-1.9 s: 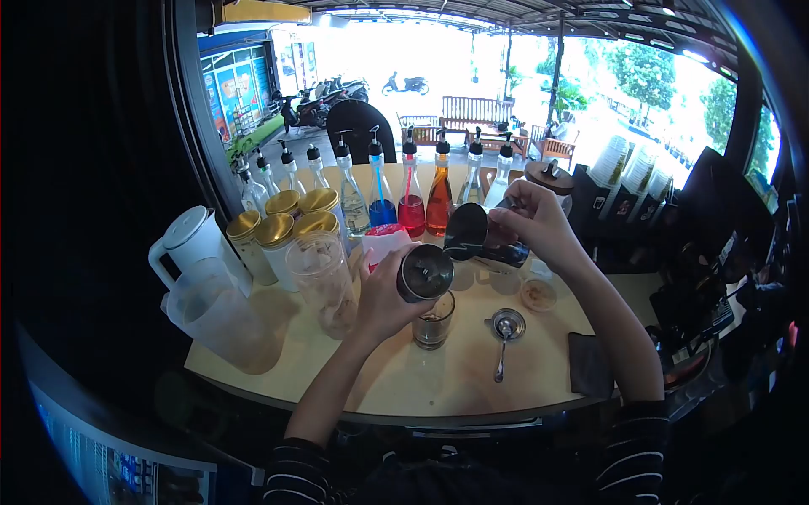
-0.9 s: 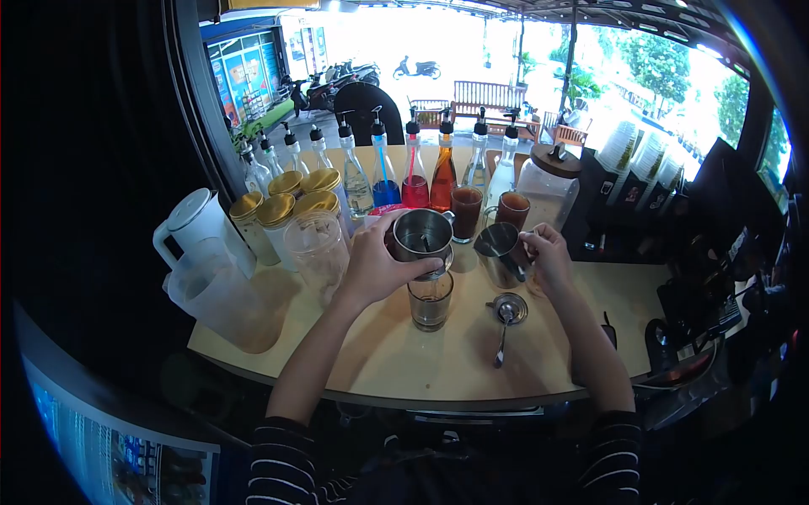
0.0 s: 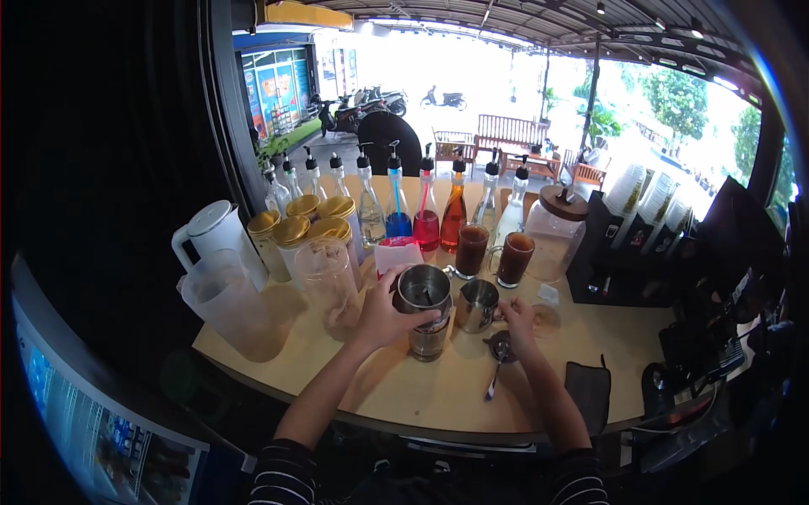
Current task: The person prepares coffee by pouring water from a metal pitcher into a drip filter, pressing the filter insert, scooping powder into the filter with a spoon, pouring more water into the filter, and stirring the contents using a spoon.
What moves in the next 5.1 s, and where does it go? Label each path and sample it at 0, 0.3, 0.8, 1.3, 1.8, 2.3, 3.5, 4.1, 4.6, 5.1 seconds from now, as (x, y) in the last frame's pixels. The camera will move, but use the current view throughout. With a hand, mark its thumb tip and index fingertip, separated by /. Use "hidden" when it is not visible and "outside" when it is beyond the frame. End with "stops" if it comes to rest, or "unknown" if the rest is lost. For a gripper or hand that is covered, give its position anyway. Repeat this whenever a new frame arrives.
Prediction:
clear plastic powder jar: (330, 287) (330, 287) (330, 287) (330, 287) (349, 286) (349, 307) (351, 311) (348, 304) (354, 314) (355, 315)
white plastic spoon: hidden hidden hidden hidden (345, 275) hidden hidden (318, 313) hidden hidden
left hand: (437, 315)/(412, 268) (443, 319)/(417, 272) (446, 325)/(413, 276) (354, 331)/(306, 311) (351, 329)/(329, 287) (341, 335)/(323, 287) stops
right hand: (499, 301)/(501, 306) (498, 300)/(500, 306) (498, 301)/(500, 307) (498, 287)/(512, 268) (362, 278)/(358, 257) (331, 320)/(335, 318) (333, 327)/(339, 323) (338, 313)/(345, 311) (351, 322)/(350, 317) (347, 328)/(343, 324)

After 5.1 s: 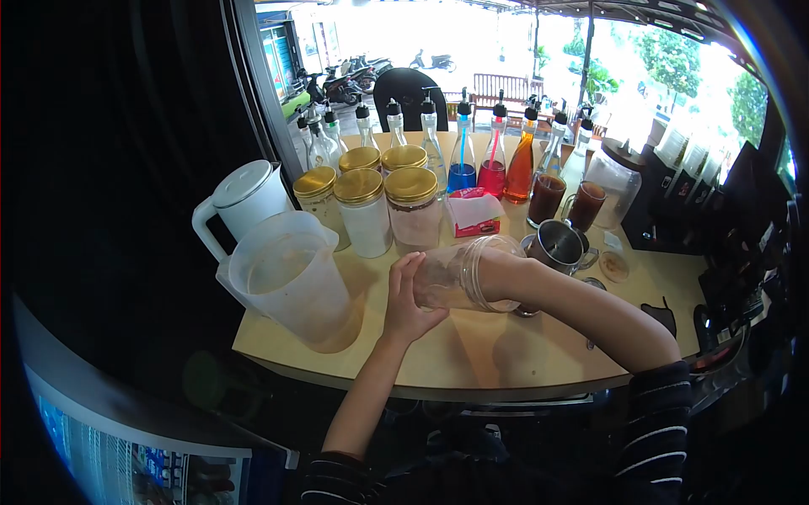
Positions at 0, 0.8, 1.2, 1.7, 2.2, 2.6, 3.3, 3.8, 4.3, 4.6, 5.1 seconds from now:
clear plastic powder jar: (464, 275) (455, 265) (452, 259) (457, 255) (458, 260) (427, 258) stops
white plastic spoon: hidden (443, 285) (470, 276) (507, 247) (533, 231) (598, 222) (593, 224) (589, 223) (591, 225) (590, 225) (590, 239)
left hand: (444, 306)/(424, 253) (443, 302)/(415, 251) (441, 300)/(411, 251) (458, 301)/(421, 250) (474, 312)/(428, 269) (466, 303)/(416, 276) (465, 301)/(418, 274) (467, 301)/(418, 276) (462, 304)/(412, 271) (468, 301)/(418, 274) (468, 301)/(420, 275)
right hand: (459, 291)/(448, 288) (478, 278)/(461, 271) (503, 269)/(494, 263) (525, 248)/(510, 241) (559, 234)/(540, 224) (616, 233)/(604, 217) (611, 234)/(604, 220) (606, 235)/(597, 220) (610, 238)/(602, 222) (608, 241)/(600, 225) (611, 257)/(604, 236)

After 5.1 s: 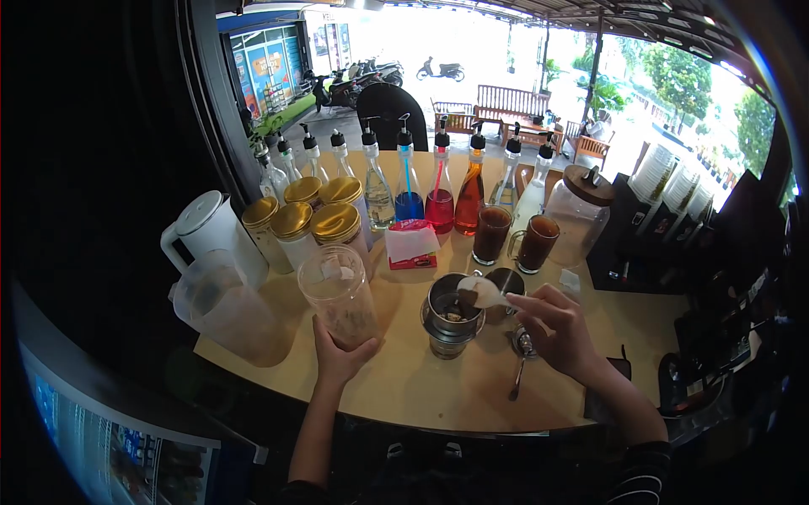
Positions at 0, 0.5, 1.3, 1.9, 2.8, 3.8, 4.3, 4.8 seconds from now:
small steel pitcher: (503, 289) (503, 289) (503, 289) (502, 293) (501, 297) (527, 284) (511, 277) (501, 275)
white plastic spoon: (493, 297) (492, 293) (487, 274) (337, 266) hidden hidden hidden hidden
left hand: (375, 340)/(334, 310) (376, 340)/(334, 310) (375, 340)/(334, 312) (373, 341)/(326, 306) (454, 332)/(425, 289) (474, 335)/(450, 283) stops
right hand: (520, 318)/(511, 296) (520, 315)/(509, 295) (515, 291)/(505, 275) (379, 266)/(360, 253) (523, 297)/(521, 294) (555, 261)/(563, 269) (533, 253)/(548, 256) (518, 249)/(538, 255)

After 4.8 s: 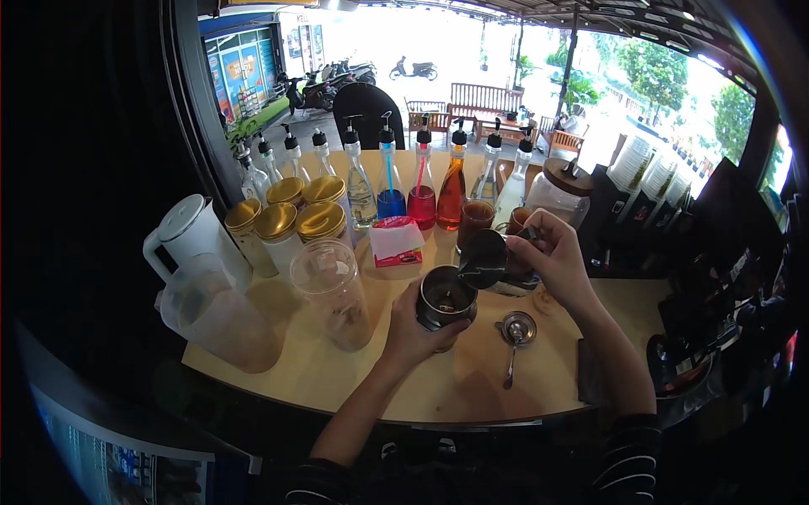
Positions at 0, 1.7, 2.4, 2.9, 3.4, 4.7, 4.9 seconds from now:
small steel pitcher: (496, 263) (506, 255) (528, 261) (503, 297) (522, 321) stops
metal stirring spoon: (512, 359) (512, 359) (512, 359) (512, 359) (513, 359) (474, 288) (479, 280)
right hand: (507, 238)/(527, 243) (513, 228)/(527, 228) (531, 230)/(540, 235) (510, 269)/(518, 276) (518, 327)/(514, 318) (472, 291)/(470, 285) (472, 286)/(469, 280)

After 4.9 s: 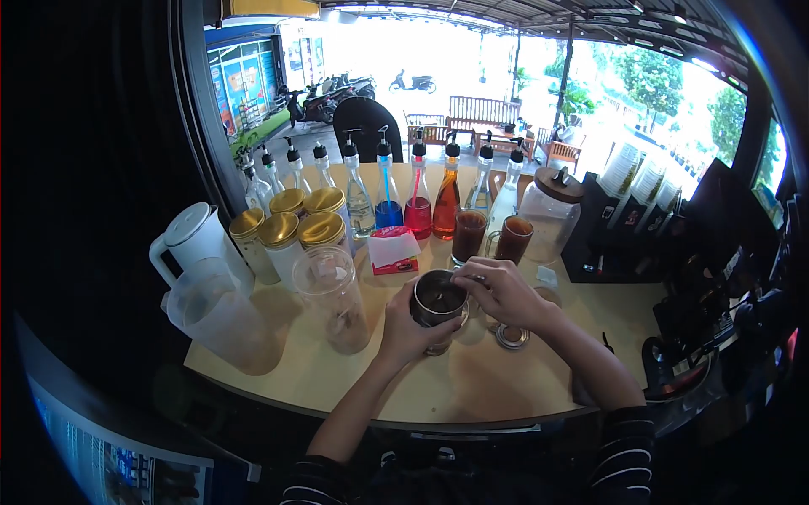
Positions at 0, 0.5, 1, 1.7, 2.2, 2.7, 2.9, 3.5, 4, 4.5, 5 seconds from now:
metal stirring spoon: (468, 280) (468, 282) (479, 292) (482, 291) (475, 303) (470, 302) (466, 303) (468, 298) (470, 305) (473, 301) (479, 294)
left hand: (460, 321)/(434, 281) (464, 317)/(430, 273) (457, 317)/(437, 263) (456, 321)/(441, 260) (449, 320)/(436, 260) (450, 320)/(435, 260) (447, 319)/(432, 259) (448, 323)/(435, 263) (447, 318)/(429, 261) (457, 319)/(427, 264) (462, 314)/(425, 266)
right hand: (462, 286)/(459, 281) (470, 287)/(466, 278) (481, 306)/(474, 291) (482, 293)/(478, 287) (483, 294)/(474, 295) (478, 296)/(469, 293) (477, 293)/(468, 292) stops

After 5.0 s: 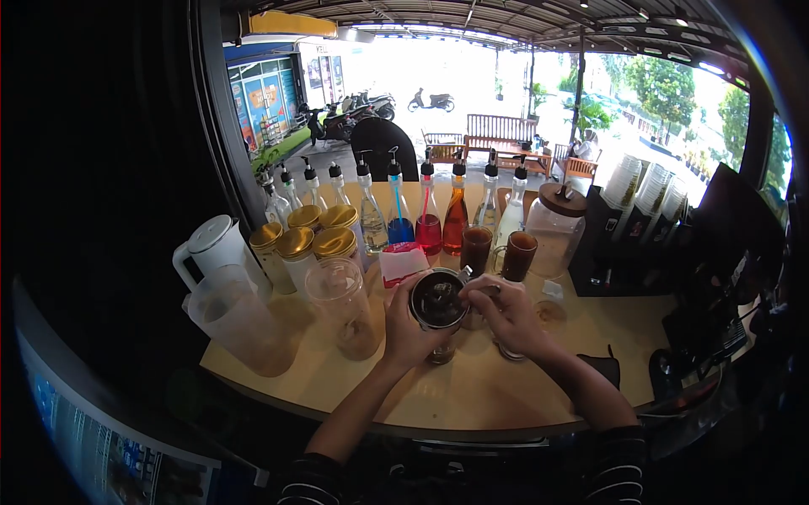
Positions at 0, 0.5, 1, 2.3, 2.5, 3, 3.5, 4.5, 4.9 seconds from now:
metal stirring spoon: (461, 297) (463, 291) (460, 297) (465, 277) (455, 279) (449, 277) (465, 284) (468, 296) (469, 297)
left hand: (459, 322)/(425, 276) (453, 329)/(432, 273) (454, 333)/(442, 276) (453, 332)/(443, 271) (455, 333)/(445, 273) (458, 325)/(433, 271) (461, 315)/(420, 276) stops
right hand: (470, 295)/(461, 298) (471, 291)/(461, 293) (466, 293)/(459, 296) (463, 278)/(469, 282) (454, 282)/(462, 284) (448, 279)/(452, 286) (460, 288)/(459, 287) (465, 294)/(461, 289) (465, 296)/(461, 292)

